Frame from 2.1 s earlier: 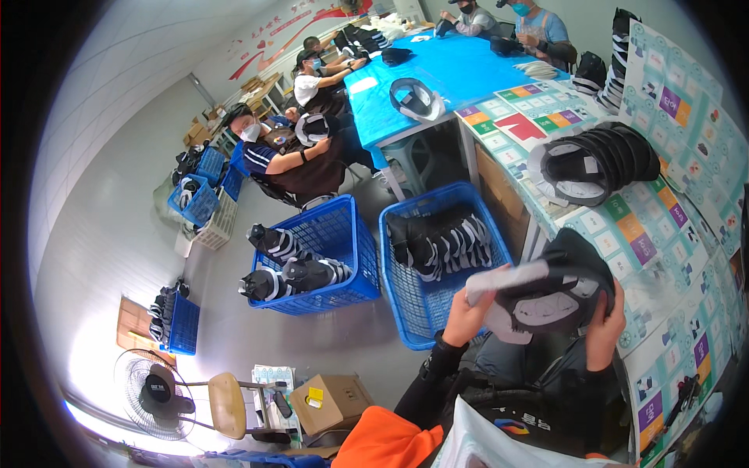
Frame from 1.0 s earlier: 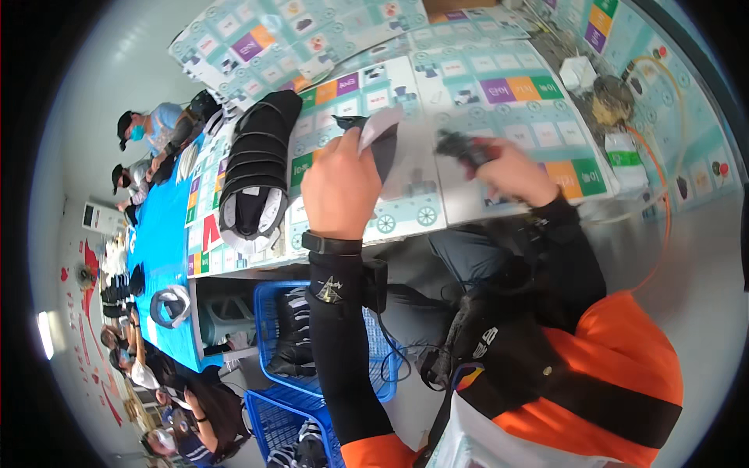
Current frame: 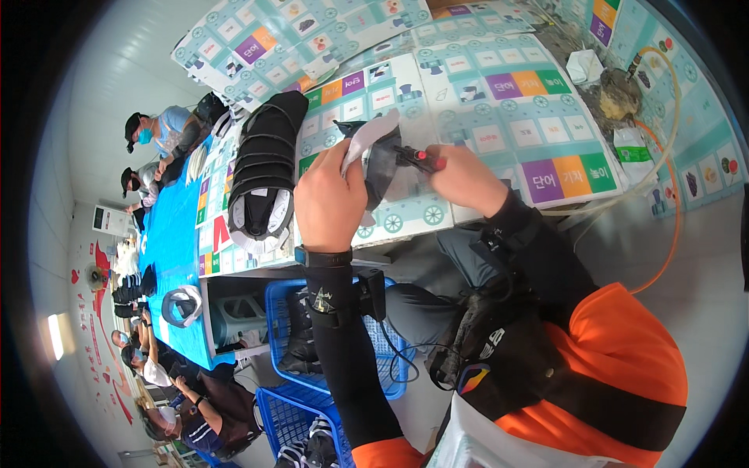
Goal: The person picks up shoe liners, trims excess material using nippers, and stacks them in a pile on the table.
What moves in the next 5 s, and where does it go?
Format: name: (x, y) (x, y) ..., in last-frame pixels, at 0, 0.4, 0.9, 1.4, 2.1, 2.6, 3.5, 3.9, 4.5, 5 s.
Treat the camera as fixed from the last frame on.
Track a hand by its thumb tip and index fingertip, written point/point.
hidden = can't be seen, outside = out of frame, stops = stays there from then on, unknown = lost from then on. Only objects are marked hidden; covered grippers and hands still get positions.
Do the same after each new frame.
black and grey padded liner: (377, 158) (376, 158) (375, 158) (376, 157) (375, 157) (372, 158) (301, 280) (117, 309) hidden hidden
black and red spray gun with hose: (420, 159) (410, 174) (410, 188) (414, 172) (426, 159) (426, 161) (543, 103) (539, 121) stops
left hand: (354, 160)/(349, 146) (349, 164)/(345, 148) (350, 161)/(343, 146) (351, 158)/(346, 144) (349, 160)/(344, 146) (352, 165)/(346, 149) (286, 325)/(285, 314) (149, 262)/(132, 282) (268, 201)/(246, 185) (253, 203)/(253, 196)
right hand: (438, 173)/(429, 168) (421, 185)/(422, 181) (431, 199)/(425, 193) (430, 181)/(428, 178) (445, 172)/(441, 165) (447, 176)/(444, 168) (537, 114)/(545, 89) (496, 131)/(484, 113) (483, 176)/(468, 163) (440, 232)/(428, 223)

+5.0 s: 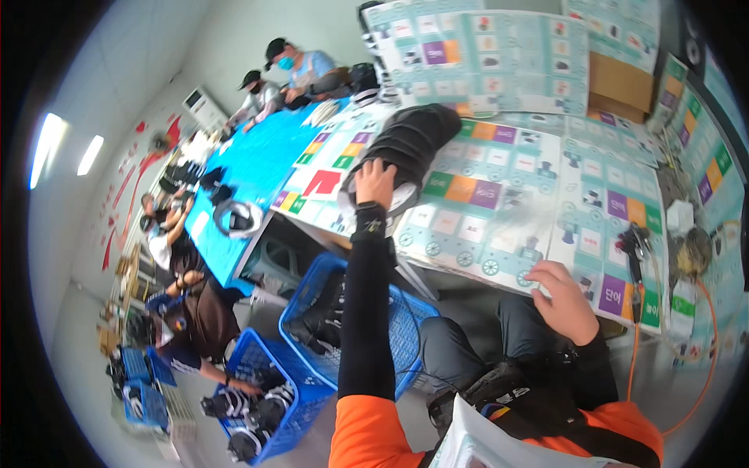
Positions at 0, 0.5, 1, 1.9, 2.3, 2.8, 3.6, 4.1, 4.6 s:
black and grey padded liner: (374, 193) (388, 187) (375, 206) (450, 356) (448, 356) (427, 297) (544, 202) stops
black and red spray gun with hose: (633, 248) (633, 248) (633, 248) (633, 248) (633, 248) (633, 248) (639, 240) (566, 248) (568, 248)
left hand: (389, 175)/(392, 170) (394, 173)/(399, 159) (359, 161)/(360, 154) (416, 346)/(416, 344) (411, 338)/(418, 341) (384, 356)/(369, 333) (528, 208)/(523, 175) (534, 204)/(538, 166) (524, 213)/(531, 174)
right hand: (537, 292)/(534, 280) (518, 311)/(515, 302) (587, 291)/(573, 310) (445, 322)/(450, 322) (438, 318)/(443, 316) (491, 271)/(491, 243) (633, 254)/(639, 252) (562, 271)/(560, 254) (562, 268)/(561, 255)

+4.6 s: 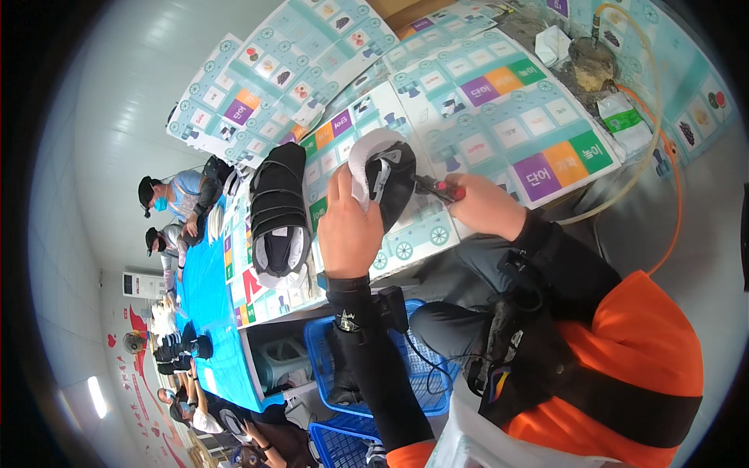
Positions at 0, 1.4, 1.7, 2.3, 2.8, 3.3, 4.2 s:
black and grey padded liner: (383, 175) (377, 175) (379, 174) (376, 177) (341, 206) (176, 365) (194, 368)
black and red spray gun with hose: (439, 188) (434, 198) (437, 187) (441, 186) (436, 217) (491, 97) (518, 113)
left hand: (370, 203)/(345, 167) (373, 184)/(339, 170) (374, 183)/(341, 170) (374, 186)/(342, 174) (325, 223)/(299, 215) (223, 368)/(218, 365) (322, 360)/(307, 350)
right hand: (454, 207)/(445, 195) (448, 211)/(445, 205) (454, 199)/(452, 194) (459, 197)/(454, 190) (453, 231)/(436, 216) (487, 101)/(470, 84) (400, 324)/(382, 323)

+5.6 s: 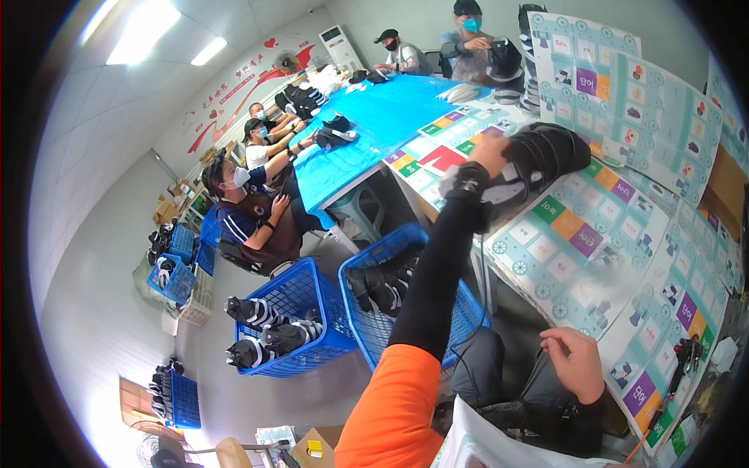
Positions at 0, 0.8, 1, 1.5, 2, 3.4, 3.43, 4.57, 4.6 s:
black and grey padded liner: (510, 181) (430, 359) (455, 368) (479, 376) (478, 376) (462, 349) (465, 345) (474, 304) (483, 296)
left hand: (503, 155)/(505, 147) (401, 348)/(405, 322) (422, 356)/(428, 334) (457, 350)/(457, 345) (454, 339)/(452, 344) (440, 348)/(423, 316) (436, 349)/(416, 317) (437, 316)/(449, 292) (442, 303)/(452, 281)
right hand: (553, 341)/(547, 335) (439, 353)/(435, 328) (460, 330)/(460, 327) (495, 339)/(497, 337) (491, 336)/(493, 337) (497, 321)/(487, 303) (504, 319)/(496, 299) (512, 427)/(528, 407) (534, 390)/(559, 386)

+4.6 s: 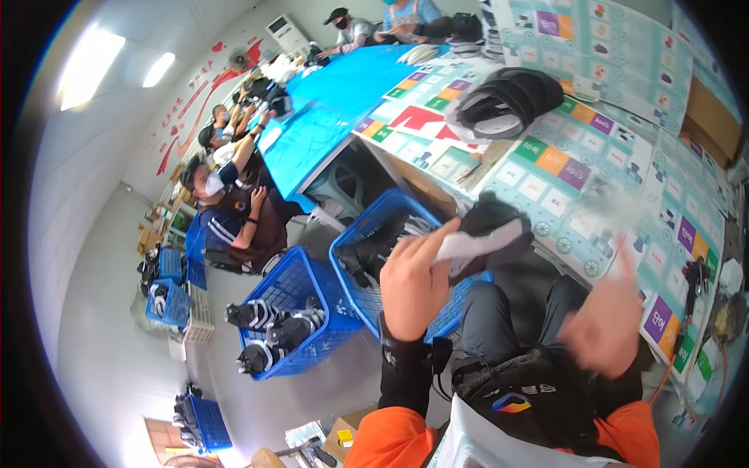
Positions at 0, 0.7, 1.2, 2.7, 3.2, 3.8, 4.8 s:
black and grey padded liner: (486, 238) (621, 181) (625, 186) (634, 170) (636, 172) (619, 184) (622, 188)
black and red spray gun with hose: (695, 280) (702, 267) (639, 241) (626, 220) (625, 221) (621, 218) (632, 215)
left hand: (446, 251)/(452, 226) (616, 155)/(612, 146) (618, 162)/(612, 153) (634, 175)/(614, 167) (634, 179)/(614, 170) (621, 175)/(598, 171) (621, 173)/(597, 165)
right hand: (562, 324)/(586, 316) (690, 287)/(701, 283) (621, 251)/(621, 245) (627, 240)/(621, 230) (626, 239)/(621, 232) (616, 232)/(612, 231) (613, 228)/(609, 230)

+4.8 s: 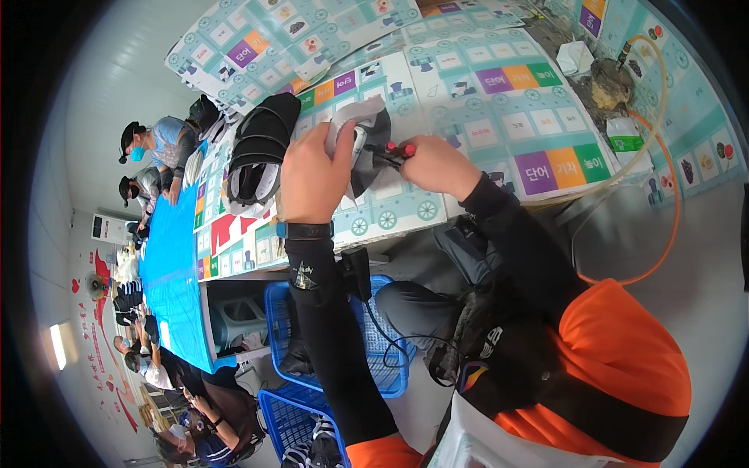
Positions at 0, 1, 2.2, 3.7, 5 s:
black and grey padded liner: (362, 143) (366, 137) (141, 274) (144, 282) hidden
black and grey padded liner: (252, 186) (252, 186) (252, 186) (256, 198) (421, 327)
black and red spray gun with hose: (392, 153) (410, 141) (502, 101) (535, 107) (535, 107)
left hand: (354, 128)/(331, 146) (359, 116)/(339, 133) (170, 284)/(166, 294) (206, 214)/(195, 214) (379, 323)/(377, 321)
right hand: (408, 165)/(410, 168) (426, 154)/(423, 153) (489, 107)/(482, 86) (441, 218)/(428, 213) (403, 289)/(399, 287)

